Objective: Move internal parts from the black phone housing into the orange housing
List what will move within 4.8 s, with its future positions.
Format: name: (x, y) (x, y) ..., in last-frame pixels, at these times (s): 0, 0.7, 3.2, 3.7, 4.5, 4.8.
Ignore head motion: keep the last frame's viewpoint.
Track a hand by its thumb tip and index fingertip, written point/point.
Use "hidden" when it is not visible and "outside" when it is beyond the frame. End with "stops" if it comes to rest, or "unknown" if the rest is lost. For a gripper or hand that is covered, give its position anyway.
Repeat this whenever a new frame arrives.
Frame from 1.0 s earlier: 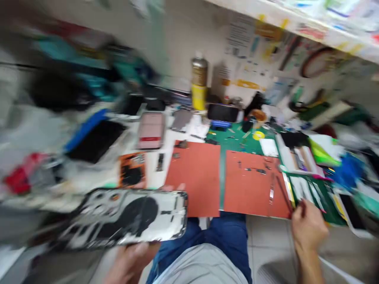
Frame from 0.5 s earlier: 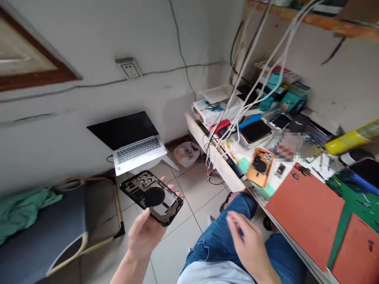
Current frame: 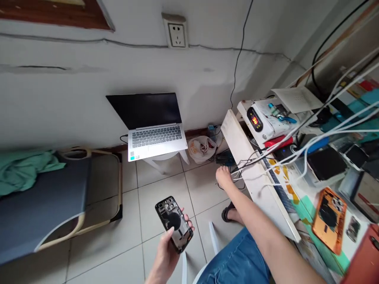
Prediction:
black phone housing: (174, 224) (186, 199) outside outside outside outside
red heat gun: (233, 191) (204, 177) hidden hidden hidden hidden
left hand: (174, 226)/(180, 209) (183, 196)/(192, 193) outside/(206, 255) outside outside outside
right hand: (213, 178)/(217, 172) (215, 182)/(218, 177) outside outside outside outside

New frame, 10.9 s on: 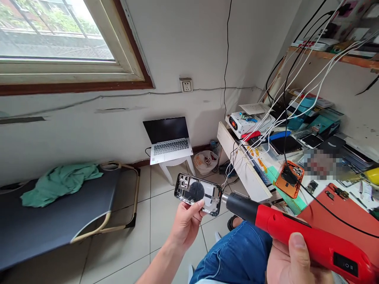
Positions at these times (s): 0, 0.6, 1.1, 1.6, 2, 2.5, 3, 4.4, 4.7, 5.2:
right hand: (287, 227)/(298, 229) (293, 226)/(301, 227) (293, 228)/(301, 231) (289, 229)/(300, 234) (288, 227)/(302, 231) (289, 228)/(299, 232) (290, 228)/(301, 232) (299, 228)/(307, 226) (291, 227)/(302, 230) (292, 228)/(300, 227)

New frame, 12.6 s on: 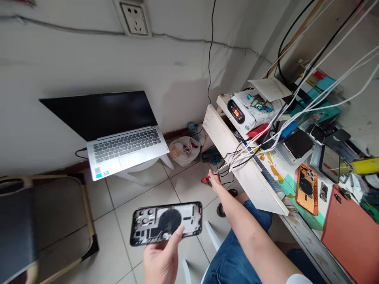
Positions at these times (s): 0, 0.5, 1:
black phone housing: (166, 223) (265, 227) (369, 244)
left hand: (180, 227)/(175, 227) (291, 252)/(267, 239) (355, 238)/outside

